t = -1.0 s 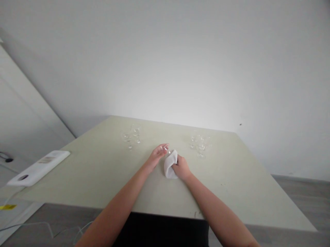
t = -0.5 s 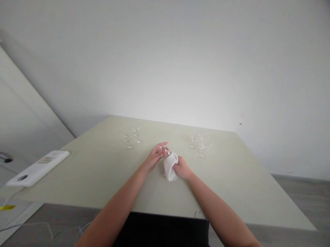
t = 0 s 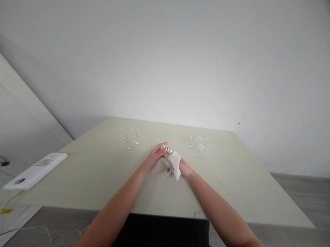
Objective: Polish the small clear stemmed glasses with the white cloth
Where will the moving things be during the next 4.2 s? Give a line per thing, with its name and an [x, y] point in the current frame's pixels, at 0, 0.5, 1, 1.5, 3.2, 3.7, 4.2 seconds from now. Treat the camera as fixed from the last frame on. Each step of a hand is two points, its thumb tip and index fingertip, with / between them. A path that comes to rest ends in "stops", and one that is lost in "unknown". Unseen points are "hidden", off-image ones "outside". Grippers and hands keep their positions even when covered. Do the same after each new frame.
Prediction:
white cloth: [174, 165] [172, 166] [175, 162] [174, 161] [171, 176] [182, 154] [182, 155]
small clear stemmed glass: [167, 151] [167, 150] [165, 150] [165, 150] [192, 145] stops
left hand: [166, 150]/[168, 145] [167, 152]/[167, 146] [162, 152]/[166, 144] [169, 156]/[165, 143] [189, 146]/[183, 137] [128, 142]/[115, 137] unknown
right hand: [168, 162]/[167, 162] [169, 164]/[168, 163] [172, 158]/[170, 159] [172, 156]/[172, 157] [167, 167]/[166, 169] [182, 152]/[182, 153] [182, 153]/[181, 154]

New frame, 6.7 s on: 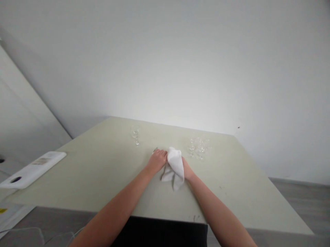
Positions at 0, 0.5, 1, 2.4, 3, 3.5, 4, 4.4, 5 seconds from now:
white cloth: hidden [175, 165] [175, 170] [174, 173] [174, 173] [174, 174] [174, 172] [169, 166] [169, 174]
small clear stemmed glass: [162, 154] [162, 155] [162, 154] [168, 165] [169, 166] [169, 165] [169, 165] [165, 150] [168, 151]
left hand: [166, 157]/[167, 158] [167, 157]/[167, 158] [167, 157]/[168, 156] [168, 163]/[171, 160] [167, 165]/[170, 160] [167, 164]/[171, 160] [169, 163]/[171, 159] [168, 151]/[169, 148] [169, 153]/[167, 147]

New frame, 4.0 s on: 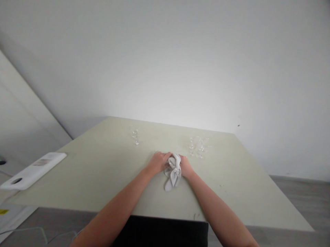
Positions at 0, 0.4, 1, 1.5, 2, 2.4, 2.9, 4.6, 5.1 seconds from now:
white cloth: [173, 172] [169, 165] [168, 173] [168, 174] [169, 178] [173, 174] [172, 167] hidden [169, 169]
small clear stemmed glass: [168, 164] [164, 149] [167, 150] [168, 151] [168, 150] [167, 150] [166, 149] [203, 158] [203, 158]
left hand: [169, 162]/[171, 158] [167, 150]/[169, 147] [169, 153]/[166, 146] [167, 153]/[167, 147] [167, 153]/[169, 147] [161, 149]/[168, 145] [169, 154]/[167, 143] [214, 163]/[205, 150] [142, 133]/[123, 127]
right hand: [172, 162]/[171, 162] [170, 163]/[169, 154] [169, 164]/[169, 164] [168, 163]/[168, 165] [166, 165]/[167, 168] [170, 159]/[169, 162] [171, 154]/[169, 158] unknown

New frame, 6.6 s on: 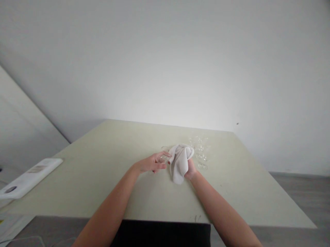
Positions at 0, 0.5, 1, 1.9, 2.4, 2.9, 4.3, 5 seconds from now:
white cloth: [179, 161] [177, 162] [176, 166] [173, 173] [173, 173] [170, 158] [172, 171] [176, 170]
small clear stemmed glass: [164, 157] [166, 157] [163, 156] [162, 157] [163, 156] hidden [168, 151] [169, 165]
left hand: [166, 168]/[170, 159] [164, 161]/[165, 154] [168, 157]/[168, 157] stops
right hand: [182, 150]/[172, 157] [175, 156]/[170, 155] unknown

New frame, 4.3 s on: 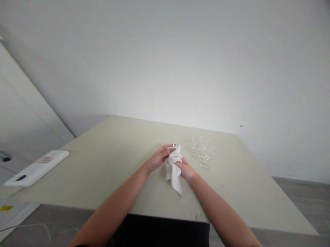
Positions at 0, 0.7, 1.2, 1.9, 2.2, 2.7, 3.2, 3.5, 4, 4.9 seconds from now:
white cloth: [174, 169] [178, 168] [178, 166] [177, 166] [177, 160] [170, 172] [171, 173] [169, 173] [171, 169] [170, 196]
small clear stemmed glass: [171, 149] [171, 163] [172, 163] [173, 161] [166, 144] [171, 150] [170, 150] [170, 150] [165, 145] [170, 149]
left hand: [171, 151]/[175, 146] [173, 171]/[177, 157] [176, 173]/[176, 160] [176, 169]/[176, 157] [170, 148]/[168, 143] [168, 147]/[173, 146] [171, 151]/[173, 145] [172, 152]/[174, 147] [162, 142]/[166, 140] [171, 150]/[170, 139]
right hand: [173, 161]/[171, 162] [173, 165]/[172, 161] [174, 164]/[174, 166] [173, 160]/[173, 162] [176, 154]/[176, 152] [170, 162]/[168, 161] [169, 163]/[168, 162] [169, 164]/[168, 163] [173, 157]/[171, 157] [169, 194]/[166, 191]

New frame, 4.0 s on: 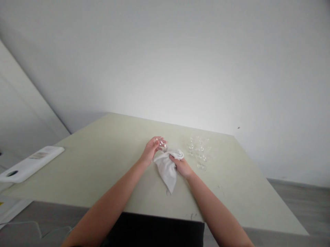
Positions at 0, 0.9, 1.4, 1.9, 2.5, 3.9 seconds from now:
white cloth: [168, 168] [166, 196] [168, 196] [168, 199] [168, 200] [167, 185]
small clear stemmed glass: [162, 144] [167, 148] [174, 153] [189, 159] [192, 156] [192, 156]
left hand: [159, 141]/[163, 139] [168, 149]/[167, 139] [175, 166]/[172, 160] [180, 172]/[186, 170] [179, 170]/[187, 165] [172, 162]/[172, 152]
right hand: [169, 157]/[168, 156] [164, 193]/[162, 190] [162, 193]/[161, 190] [162, 195]/[161, 191] [163, 193]/[161, 190] [167, 163]/[160, 173]

